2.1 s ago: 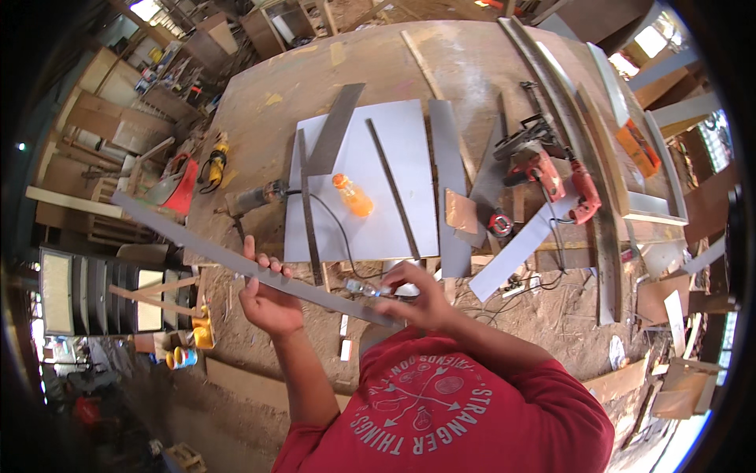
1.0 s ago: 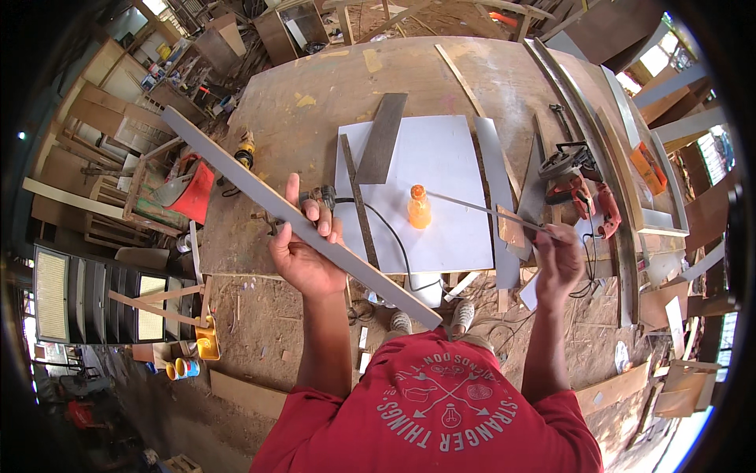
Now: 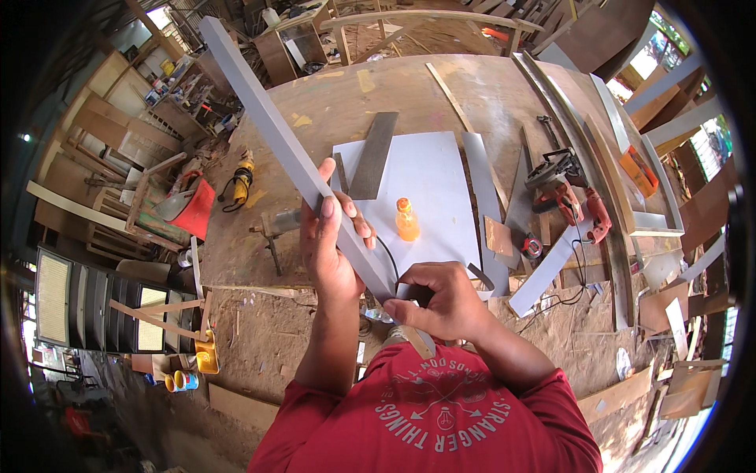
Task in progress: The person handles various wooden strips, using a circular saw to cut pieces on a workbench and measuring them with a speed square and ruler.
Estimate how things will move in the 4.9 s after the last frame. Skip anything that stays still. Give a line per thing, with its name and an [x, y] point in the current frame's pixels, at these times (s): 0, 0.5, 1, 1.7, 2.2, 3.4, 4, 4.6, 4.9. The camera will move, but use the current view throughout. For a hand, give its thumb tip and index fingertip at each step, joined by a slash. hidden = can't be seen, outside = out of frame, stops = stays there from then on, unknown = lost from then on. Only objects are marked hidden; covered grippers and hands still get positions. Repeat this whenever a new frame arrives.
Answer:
long grey laminated wooden batten: [317, 193] [352, 182] [397, 183] [472, 180] [485, 203] [278, 186] [275, 198] [284, 199] [289, 201]
thin dark laminate edging strip: [480, 276] [481, 281] [441, 230] [495, 214] [530, 198] [483, 278] [470, 280] [539, 301] [540, 302]
left hand: [322, 203]/[323, 165] [351, 201]/[363, 163] [372, 190]/[403, 172] [457, 241]/[459, 218] [448, 286]/[450, 250] [233, 165]/[245, 117] [240, 181]/[237, 143] [245, 180]/[245, 146] [248, 182]/[246, 146]
right hand: [396, 311]/[406, 296] [399, 299]/[403, 285] [411, 254]/[439, 217] [476, 162]/[487, 137] [538, 118]/[537, 117] [449, 269]/[444, 255] [434, 276]/[441, 256] [436, 276]/[445, 258] [442, 276]/[449, 258]

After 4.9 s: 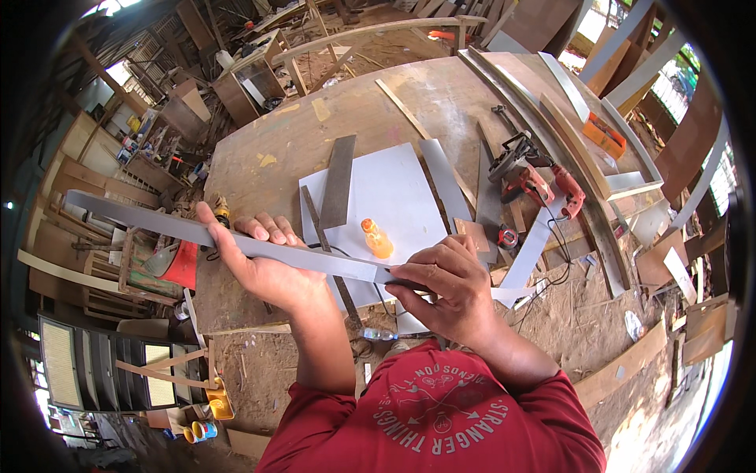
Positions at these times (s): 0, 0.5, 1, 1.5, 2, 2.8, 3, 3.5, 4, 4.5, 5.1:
long grey laminated wooden batten: [246, 246] [249, 249] [261, 242] [273, 231] [289, 232] [310, 215] [310, 212] [312, 215] [318, 217] [322, 217] [315, 219]
thin dark laminate edging strip: [502, 293] [499, 288] hidden hidden hidden [456, 314] [443, 312] [445, 306] [449, 312] [478, 324] hidden
left hand: [209, 235]/[205, 202] [210, 236]/[207, 205] [224, 226]/[224, 191] [260, 220]/[257, 195] [264, 212]/[264, 194] [289, 198]/[287, 180] [292, 195]/[296, 182] [305, 200]/[303, 189] [303, 200]/[304, 190] [298, 196]/[300, 184] [284, 199]/[290, 182]
right hand: [402, 287]/[401, 270] [399, 289]/[397, 269] [409, 295]/[397, 258] [388, 284]/[401, 285] [412, 297]/[409, 296] [427, 297]/[416, 292] [427, 297]/[415, 291] [414, 277]/[433, 297] [415, 286]/[421, 293] [432, 304]/[414, 286] [426, 297]/[415, 293]

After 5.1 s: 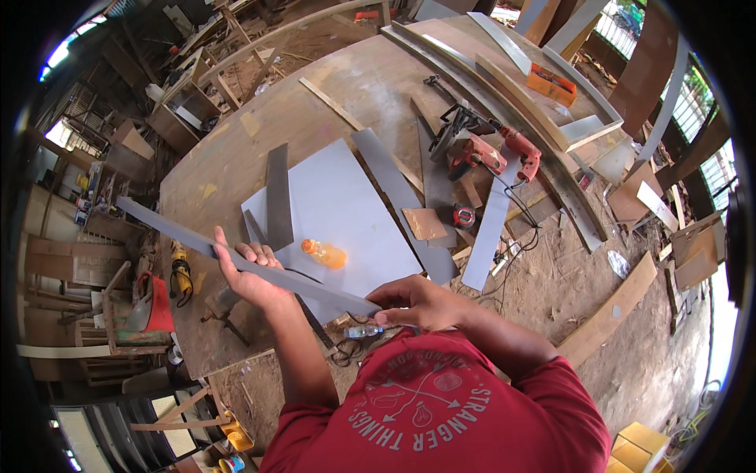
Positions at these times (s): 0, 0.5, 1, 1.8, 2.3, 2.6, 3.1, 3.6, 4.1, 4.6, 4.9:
long grey laminated wooden batten: [246, 264] [243, 263] [235, 271] [230, 310] [230, 299] [243, 284] [235, 258] [253, 258] [243, 257] [256, 251] [256, 244]
thin dark laminate edging strip: hidden hidden hidden hidden hidden hidden hidden hidden [481, 271] [489, 285] [463, 298]
left hand: [213, 250]/[218, 227] [217, 253]/[221, 230] [223, 265]/[224, 240] [216, 305]/[213, 284] [206, 288]/[207, 266] [210, 269]/[210, 257] [230, 247]/[208, 240] [265, 256]/[220, 244] [269, 265]/[246, 244] [295, 263]/[260, 243] [328, 277]/[270, 237]
right hand: [376, 318]/[368, 311] [370, 314]/[360, 303] [362, 315]/[374, 312] [357, 323]/[371, 325] [367, 331]/[352, 318] [370, 318]/[362, 291] [382, 281]/[376, 273] [389, 274]/[386, 250] [382, 288]/[389, 279] [378, 311]/[393, 299] [384, 312]/[399, 305]

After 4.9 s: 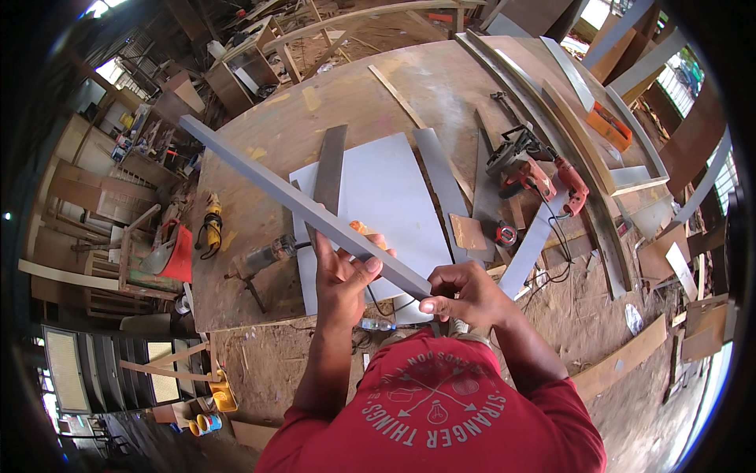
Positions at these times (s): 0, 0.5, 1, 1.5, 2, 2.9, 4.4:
long grey laminated wooden batten: [312, 213] [300, 208] [356, 227] [253, 215] [284, 229] [282, 233] [313, 186]
thin dark laminate edging strip: [499, 310] [453, 320] [439, 331] [440, 319] [465, 249] [415, 194] [369, 210]
left hand: [377, 261]/[326, 209] [380, 265]/[325, 215] [380, 261]/[367, 220] [354, 251]/[282, 225] [298, 242]/[286, 214] [291, 262]/[301, 237] [371, 258]/[359, 236]
right hand: [422, 307]/[436, 304] [431, 299]/[440, 303] [422, 321]/[445, 318] [424, 288]/[441, 299] [496, 204]/[482, 194] [437, 270]/[437, 257] [423, 324]/[417, 310]

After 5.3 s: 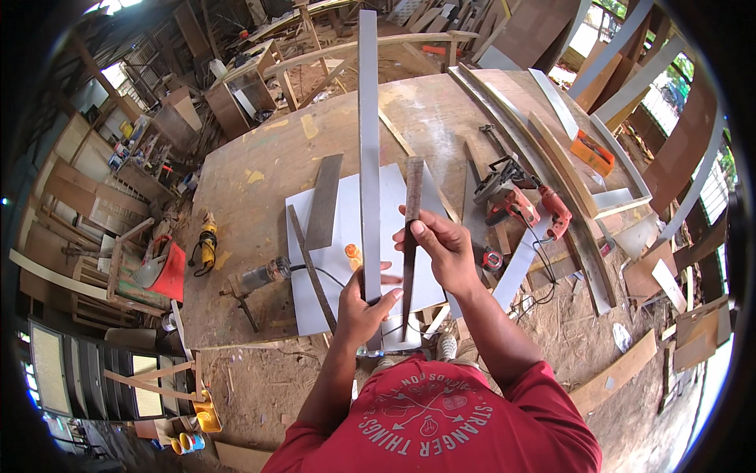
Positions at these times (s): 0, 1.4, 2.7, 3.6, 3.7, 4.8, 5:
long grey laminated wooden batten: [371, 195] [363, 208] [372, 212] [367, 210] [366, 210] [314, 203] [311, 200]
thin dark laminate edging strip: [410, 242] [387, 230] [379, 223] [376, 223] [376, 224] [323, 211] [320, 208]
left hand: [398, 292]/[385, 268] [356, 236]/[391, 252] [362, 236]/[394, 261] [362, 243]/[396, 263] [363, 242]/[394, 262] [303, 205]/[338, 227] [297, 201]/[332, 220]
right hand: [415, 228]/[402, 214] [355, 151]/[371, 141] [359, 149]/[374, 138] [354, 153]/[369, 142] [354, 154]/[368, 143] [389, 253]/[386, 232] [389, 299]/[386, 275]

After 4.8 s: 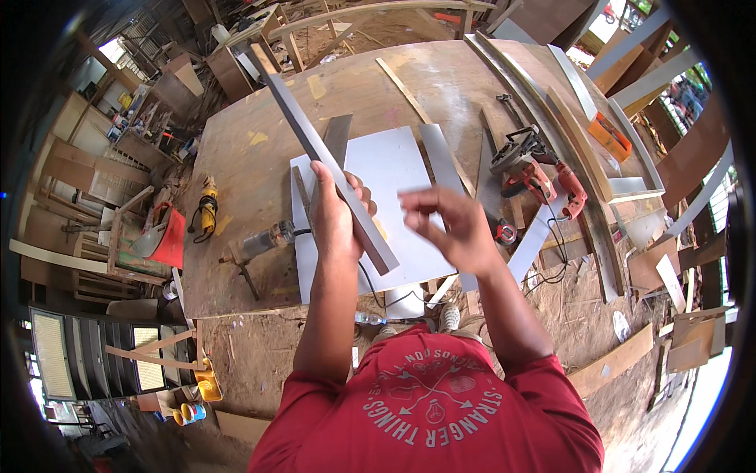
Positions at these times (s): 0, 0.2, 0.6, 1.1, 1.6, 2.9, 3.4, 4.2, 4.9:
long grey laminated wooden batten: [324, 162] [321, 159] [303, 157] [290, 158] [281, 160] [295, 156] [299, 162] [325, 159] [343, 148]
thin dark laminate edging strip: [334, 171] [330, 168] [315, 162] [306, 163] [293, 176] [311, 162] [315, 172] [335, 177] [353, 156]
left hand: [312, 164]/[349, 189] [305, 160]/[343, 181] [292, 171]/[338, 183] [288, 177]/[333, 174] [303, 169]/[333, 169] [323, 187]/[356, 192] [308, 190]/[357, 199] [306, 186]/[368, 208] [342, 197]/[390, 207]
right hand: [407, 220]/[404, 196] [405, 271]/[403, 244] [404, 264]/[412, 251] [405, 267]/[403, 259] [397, 284]/[406, 246] [402, 282]/[404, 263] [395, 296]/[404, 257] [403, 307]/[413, 270] [418, 260]/[398, 260]

